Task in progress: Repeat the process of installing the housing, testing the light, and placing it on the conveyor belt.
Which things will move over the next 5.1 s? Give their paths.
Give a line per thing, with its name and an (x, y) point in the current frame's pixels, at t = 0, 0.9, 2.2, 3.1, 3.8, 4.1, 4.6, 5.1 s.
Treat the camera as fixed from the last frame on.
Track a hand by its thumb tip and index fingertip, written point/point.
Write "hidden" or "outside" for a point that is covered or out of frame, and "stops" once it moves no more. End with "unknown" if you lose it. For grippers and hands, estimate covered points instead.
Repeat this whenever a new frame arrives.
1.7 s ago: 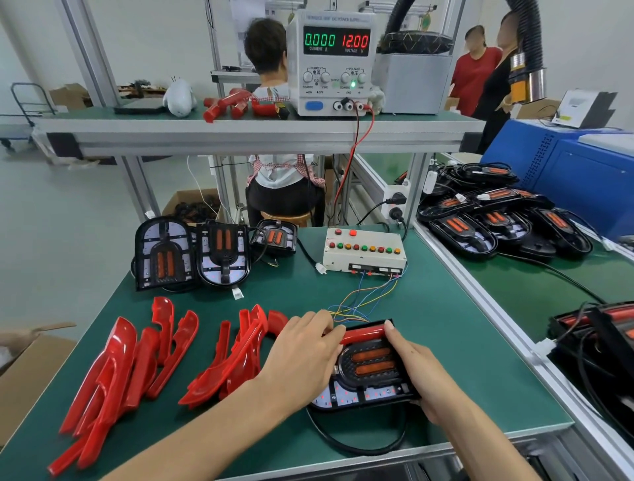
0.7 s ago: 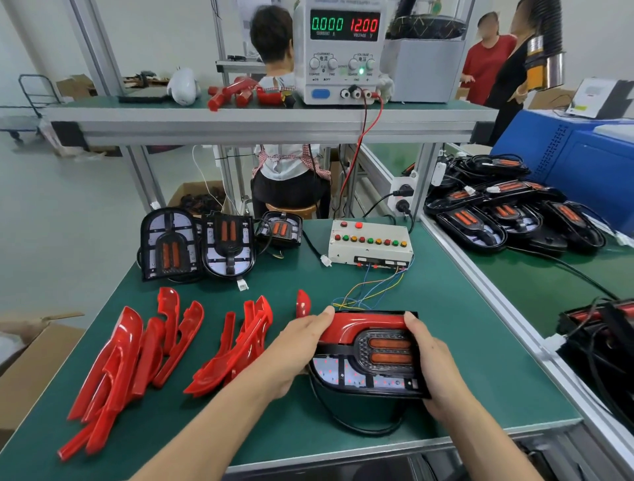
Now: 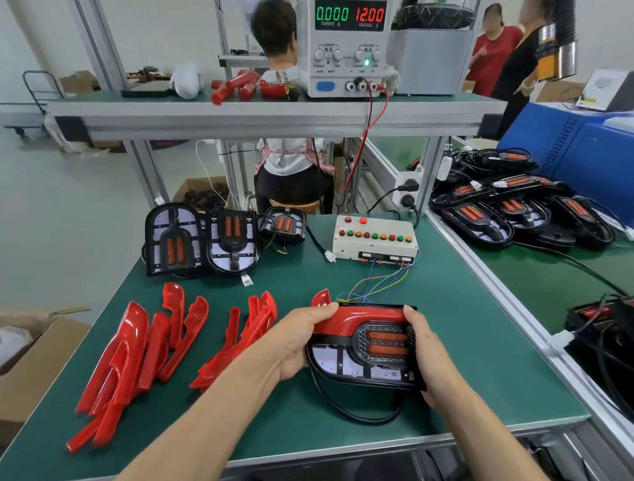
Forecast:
black tail light with cable: (366, 349) (365, 350) (369, 353) (375, 352) (355, 360) (367, 358) (373, 344) (378, 346)
curved red lens cover: (355, 317) (359, 320) (365, 320) (370, 321) (372, 328) (384, 330) (390, 327) (395, 328)
curved red lens cover: (188, 334) (188, 334) (188, 334) (188, 334) (188, 334) (188, 334) (197, 309) (240, 315)
left hand: (339, 307)/(346, 319) (333, 308)/(342, 321) (342, 317)/(348, 318) (343, 331)/(350, 328) (345, 293)/(339, 304) (361, 283)/(352, 297) (200, 312)/(186, 315) (203, 319)/(208, 313)
right hand: (403, 307)/(377, 318) (403, 304)/(375, 322) (407, 307)/(380, 323) (412, 311)/(384, 331) (384, 377)/(364, 355) (385, 368)/(367, 350) (397, 367)/(376, 348) (397, 364)/(377, 350)

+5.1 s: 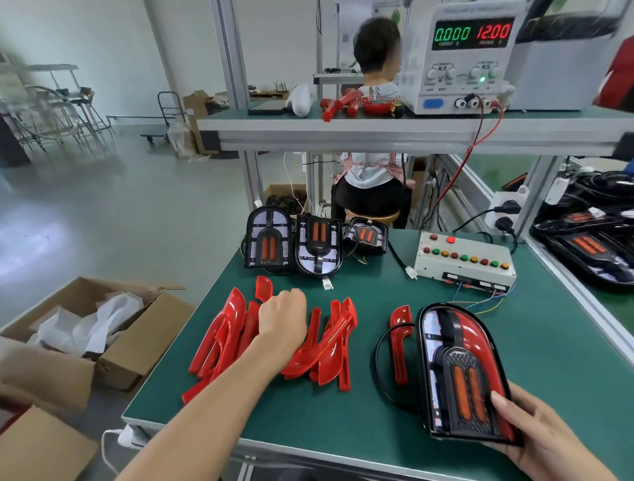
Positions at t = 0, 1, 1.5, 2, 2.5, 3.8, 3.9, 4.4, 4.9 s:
black tail light with cable: (468, 375) (452, 374) (454, 373) (455, 372) (461, 373) (475, 352) stops
curved red lens cover: (489, 360) (478, 358) (478, 356) (479, 355) (485, 357) (488, 329) (492, 329) stops
curved red lens cover: (328, 315) (431, 348) (431, 351) (433, 352) (432, 362) (447, 357) (450, 357) stops
left hand: (290, 313)/(296, 309) (444, 336)/(439, 295) (434, 327)/(422, 327) (437, 338)/(419, 322) (449, 343)/(414, 289) (460, 349)/(454, 341) (461, 350)/(459, 341) (459, 347)/(462, 339) (444, 332)/(453, 336)
right hand: (489, 399)/(466, 379) (474, 390)/(459, 373) (478, 388)/(461, 371) (478, 385)/(461, 371) (484, 384)/(466, 366) (474, 378)/(500, 355) (476, 380)/(503, 357) (475, 383)/(504, 359) (474, 382)/(502, 362)

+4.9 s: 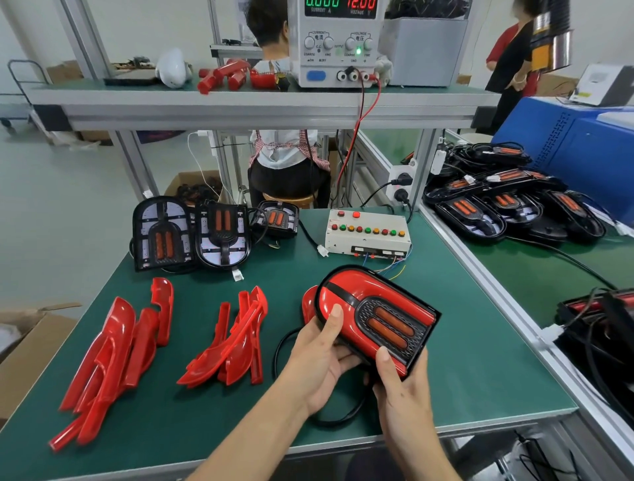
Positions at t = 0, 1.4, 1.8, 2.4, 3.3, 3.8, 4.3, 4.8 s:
left hand: (343, 305)/(355, 306) (334, 302)/(353, 305) (319, 292)/(351, 294) (321, 289)/(350, 293) (345, 305)/(351, 298) (347, 303)/(351, 293) (344, 308)/(350, 301) (345, 318)/(346, 304)

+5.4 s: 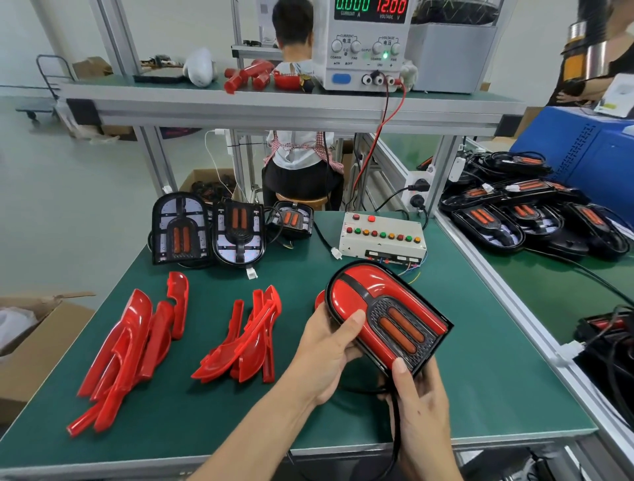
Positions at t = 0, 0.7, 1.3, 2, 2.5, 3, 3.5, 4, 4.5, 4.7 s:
black tail light with cable: (388, 316) (387, 318) (393, 306) (335, 262) (357, 288) (339, 328) (350, 339) (386, 345) stops
curved red lens cover: (401, 294) (405, 298) (411, 287) (346, 233) (373, 265) (348, 301) (336, 314) (367, 327) stops
curved red lens cover: (362, 327) (356, 327) (363, 313) (310, 271) (333, 295) (321, 341) (363, 359) (401, 361) stops
white test connector with colored wires: hidden hidden hidden (396, 328) (396, 328) (401, 325) (406, 292) (400, 286) (391, 290) (395, 291)
left hand: (364, 312)/(363, 300) (339, 274)/(356, 283) (367, 293)/(367, 284) (308, 249)/(323, 247) (341, 269)/(338, 268) (323, 316)/(314, 312) (364, 354)/(349, 358) (396, 353)/(401, 374) (389, 342)/(416, 381) (405, 356)/(441, 407)
right hand: (394, 364)/(401, 335) (376, 371)/(408, 332) (380, 354)/(405, 326) (403, 367)/(414, 330) (444, 326)/(441, 333) (392, 335)/(406, 334) (410, 300)/(408, 296) (398, 293)/(398, 289) (385, 297)/(388, 295) (387, 298)/(390, 296)

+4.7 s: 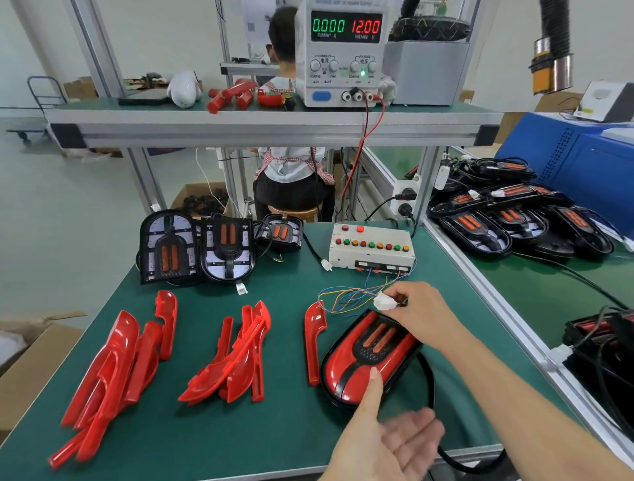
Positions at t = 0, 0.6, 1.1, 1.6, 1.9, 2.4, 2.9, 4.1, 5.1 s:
black tail light with cable: (369, 358) (369, 358) (369, 358) (369, 358) (369, 358) (369, 358) (369, 358) (379, 369) hidden
curved red lens cover: (347, 345) (347, 345) (347, 345) (347, 345) (347, 345) (347, 345) hidden (357, 370) hidden
curved red lens cover: (386, 370) (386, 370) (386, 370) (386, 370) (386, 370) (386, 370) (386, 370) (403, 378) hidden
white test connector with colored wires: (381, 303) (379, 296) (368, 283) (372, 278) (372, 282) (372, 279) (369, 283) (392, 287) (392, 287)
left hand: (392, 369)/(431, 419) (376, 282)/(383, 292) (367, 276)/(370, 288) (370, 275)/(374, 282) (377, 283)/(380, 286) (378, 274)/(380, 281) (374, 274)/(372, 281) (362, 269)/(359, 290) unknown
right hand: (376, 309)/(379, 307) (380, 302)/(375, 296) (382, 284)/(384, 294) (380, 284)/(385, 285) (384, 289)/(388, 288) (383, 291)/(391, 290) (380, 299)/(388, 297) (403, 418)/(395, 407) unknown

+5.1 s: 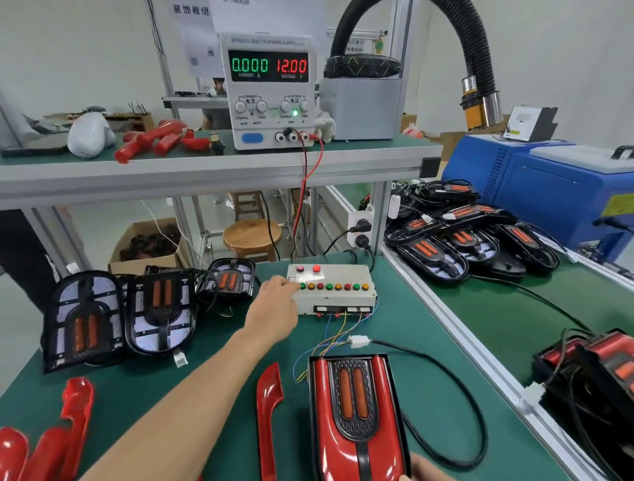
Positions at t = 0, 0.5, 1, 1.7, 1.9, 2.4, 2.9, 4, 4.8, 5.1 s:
black tail light with cable: hidden hidden hidden (373, 388) (372, 388) (373, 388) (372, 388) (378, 387) (385, 386) (402, 382)
curved red lens cover: hidden hidden hidden (347, 394) (347, 394) (348, 394) (348, 394) (355, 389) (361, 389) (375, 384)
curved red lens cover: hidden hidden hidden (398, 400) (397, 400) (399, 400) (399, 400) (403, 399) (410, 400) (428, 396)

